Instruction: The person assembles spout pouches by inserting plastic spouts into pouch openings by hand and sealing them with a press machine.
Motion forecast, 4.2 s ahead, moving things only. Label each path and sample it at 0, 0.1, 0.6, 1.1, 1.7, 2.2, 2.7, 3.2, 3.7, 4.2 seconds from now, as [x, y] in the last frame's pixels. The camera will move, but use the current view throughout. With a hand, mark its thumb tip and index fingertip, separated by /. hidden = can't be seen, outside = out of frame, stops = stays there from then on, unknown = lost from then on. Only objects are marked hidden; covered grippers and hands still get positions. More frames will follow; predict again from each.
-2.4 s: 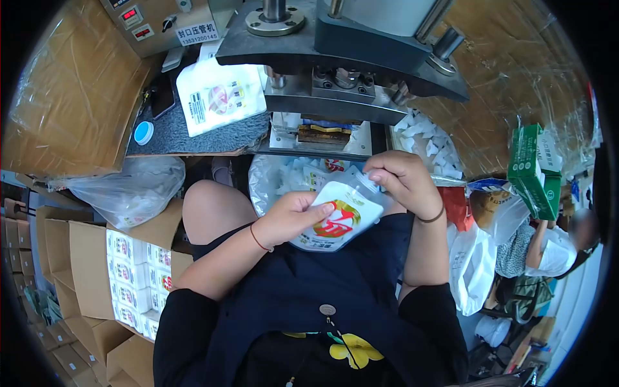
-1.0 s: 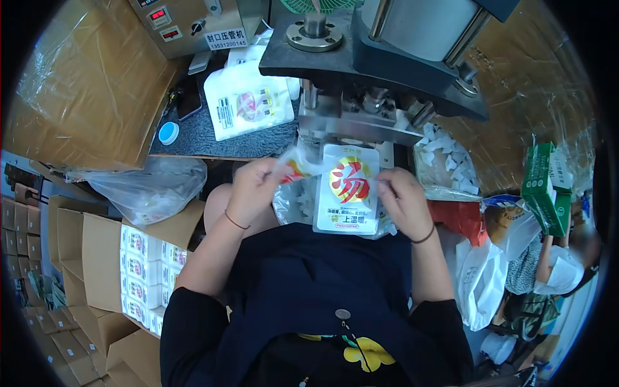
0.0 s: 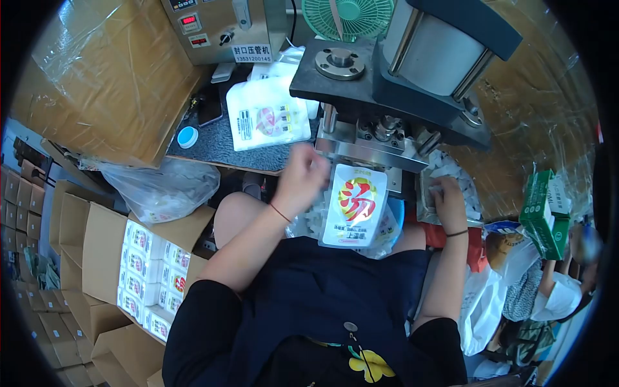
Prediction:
printed white pouch: [269, 116] [269, 116] [334, 208] [368, 236] [357, 208] [357, 208] hidden hidden hidden hidden
printed white pouch: hidden hidden [271, 119] [271, 119] [268, 112] [339, 210] [370, 239] [358, 209] [358, 209] hidden
printed white pouch: hidden hidden hidden hidden hidden [271, 117] [271, 117] [271, 117] [315, 183] [367, 233]
left hand: [319, 161]/[310, 150] [291, 144]/[281, 122] [325, 207]/[323, 204] [363, 238]/[370, 234] [290, 147]/[278, 120] [328, 214]/[325, 211] [367, 245]/[375, 238] [307, 149]/[297, 133] [306, 191]/[304, 193] [362, 231]/[360, 233]
right hand: [435, 192]/[436, 183] [438, 193]/[441, 183] [390, 203]/[391, 192] [426, 191]/[424, 179] [437, 188]/[440, 178] [393, 199]/[391, 188] [434, 191]/[436, 177] [446, 190]/[448, 180] [403, 203]/[405, 193] [397, 198]/[401, 187]

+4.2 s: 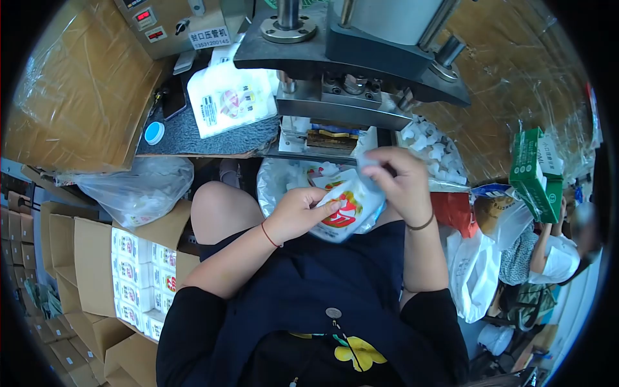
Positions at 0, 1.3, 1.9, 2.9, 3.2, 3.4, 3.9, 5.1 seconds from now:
printed white pouch: [344, 207] [339, 183] [339, 183] hidden hidden hidden hidden hidden
printed white pouch: [232, 99] [344, 197] [345, 220] [328, 180] [328, 180] [328, 180] hidden hidden
printed white pouch: hidden [233, 101] [233, 101] [227, 94] [260, 154] [311, 188] [341, 205] hidden
printed white pouch: hidden hidden hidden hidden [230, 99] [230, 99] [230, 99] [332, 201]
white plastic spout: hidden [392, 186] [371, 181] hidden hidden hidden hidden hidden
white plastic spout: hidden hidden hidden hidden [372, 173] [355, 164] [353, 155] hidden
left hand: [339, 205]/[338, 208] [324, 212]/[326, 205] [341, 220]/[341, 224] [257, 129]/[247, 103] [261, 162]/[263, 156] [303, 190]/[303, 188] [336, 206]/[346, 199] [321, 203]/[323, 204]
right hand: [371, 165]/[375, 154] [395, 184]/[390, 173] [375, 178]/[376, 174] [418, 148]/[421, 140] [376, 170]/[378, 165] [353, 166]/[354, 162] [409, 147]/[411, 134] [360, 156]/[359, 155]

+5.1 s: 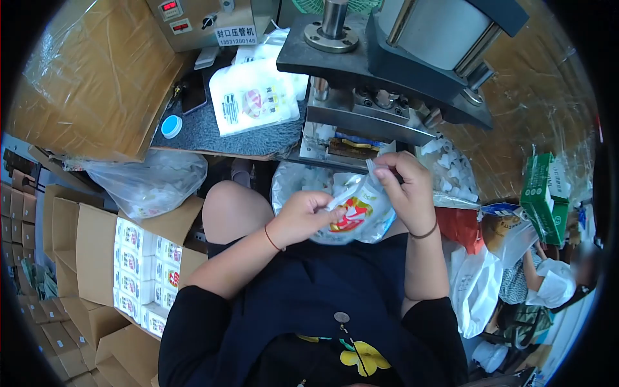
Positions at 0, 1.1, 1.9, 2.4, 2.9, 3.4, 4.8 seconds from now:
printed white pouch: [352, 211] [351, 191] hidden hidden hidden hidden hidden
printed white pouch: [254, 99] [250, 91] [360, 220] [350, 189] [356, 191] hidden hidden
printed white pouch: hidden hidden [255, 99] [255, 99] [266, 110] [352, 206] [364, 187]
printed white pouch: hidden hidden hidden hidden hidden [266, 102] [326, 193]
white plastic spout: hidden hidden hidden [424, 188] [426, 203] [379, 170] [359, 147]
left hand: [340, 212]/[341, 213] [272, 126]/[266, 100] [354, 219]/[356, 220] [349, 190]/[357, 183] [278, 147]/[278, 127] [341, 211]/[338, 210] [319, 195]/[313, 194]
right hand: [384, 169]/[383, 168] [424, 187]/[424, 177] [386, 182]/[384, 174] [430, 187]/[432, 180] [421, 211]/[431, 194] [385, 179]/[384, 173] [398, 177]/[396, 172]

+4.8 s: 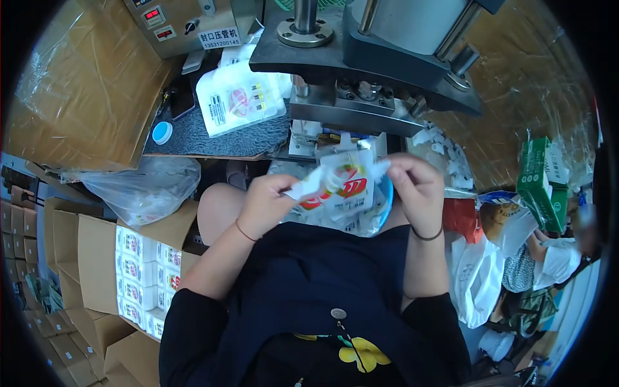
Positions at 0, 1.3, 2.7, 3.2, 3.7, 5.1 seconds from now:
printed white pouch: [314, 190] [344, 188] hidden hidden hidden hidden
printed white pouch: [241, 100] [256, 144] [343, 191] [343, 191] hidden hidden
printed white pouch: hidden [239, 96] [237, 99] [313, 196] [352, 222] hidden
printed white pouch: hidden hidden hidden [238, 99] [238, 99] [333, 198]
white plastic spout: hidden hidden hidden [405, 168] [380, 196] hidden
left hand: [309, 192]/[303, 192] [261, 159]/[259, 142] [266, 136]/[260, 111] [304, 198]/[302, 196] [347, 222]/[348, 225] [322, 197]/[319, 199]
right hand: [386, 169]/[384, 165] [430, 169]/[430, 163] [440, 161]/[442, 150] [403, 176]/[407, 162] [378, 195]/[379, 186] [368, 168]/[368, 160]

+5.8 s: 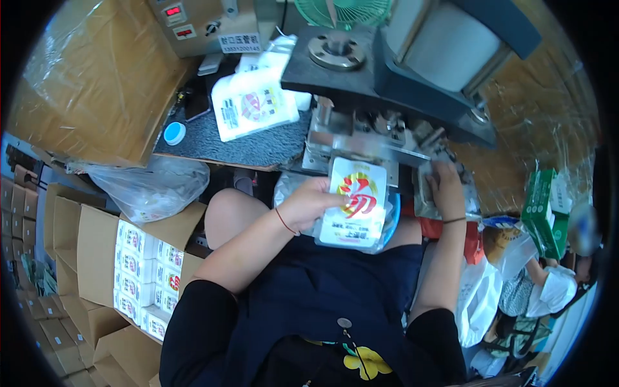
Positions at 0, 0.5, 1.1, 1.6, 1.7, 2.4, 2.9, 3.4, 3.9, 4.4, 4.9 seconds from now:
printed white pouch: [255, 105] [270, 155] [362, 237] [370, 238] [371, 235] [365, 233] [349, 205] [349, 205] hidden hidden hidden
printed white pouch: hidden [256, 109] [256, 109] [256, 109] [256, 109] [256, 109] [256, 109] [300, 193] [363, 243] [350, 204] [350, 204]
printed white pouch: hidden hidden hidden hidden hidden hidden hidden [256, 109] [256, 109] [256, 109] [300, 182]
white plastic spout: hidden hidden [383, 200] [401, 192] [398, 203] [383, 191] hidden hidden hidden hidden hidden
left hand: [349, 200]/[355, 193] [276, 170]/[276, 153] [355, 230]/[357, 231] [363, 235]/[367, 232] [365, 234]/[369, 233] [359, 237]/[366, 232] [296, 144]/[286, 123] [292, 196]/[296, 193] [355, 241]/[361, 241] [309, 155]/[301, 143] [291, 192]/[296, 187]
right hand: [433, 180]/[435, 162] [443, 186]/[446, 175] [388, 196]/[390, 191] [404, 193]/[403, 191] [401, 194]/[401, 193] [427, 178]/[430, 167] [433, 171]/[437, 160] [407, 196]/[404, 191] [396, 198]/[394, 191] [434, 172]/[437, 162] [392, 198]/[394, 194]

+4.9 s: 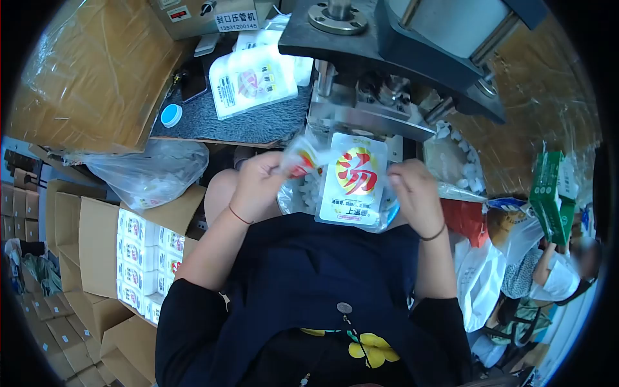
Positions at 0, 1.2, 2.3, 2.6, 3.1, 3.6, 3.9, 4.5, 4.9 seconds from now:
printed white pouch: [302, 158] [357, 181] hidden hidden hidden hidden hidden hidden hidden
printed white pouch: [253, 83] [253, 80] [356, 181] [349, 179] [349, 179] [349, 179] hidden hidden hidden
printed white pouch: hidden hidden [256, 83] [256, 83] [271, 124] [299, 149] [366, 208] [376, 218] [358, 179]
white plastic spout: hidden hidden hidden hidden hidden [371, 223] [403, 175] [396, 189] [369, 133]
left hand: [293, 168]/[298, 163] [275, 111]/[266, 84] [357, 181]/[364, 172] [301, 114]/[286, 101] [274, 146]/[277, 128] [286, 164]/[291, 159] [349, 206]/[344, 206] [369, 212]/[374, 212] [352, 182]/[360, 172]
right hand: [398, 173]/[400, 169] [440, 147]/[442, 135] [433, 173]/[429, 156] [425, 180]/[423, 174] [339, 205]/[338, 194] [369, 230]/[371, 216] [395, 188]/[400, 173] [397, 185]/[396, 180] [427, 165]/[436, 155]

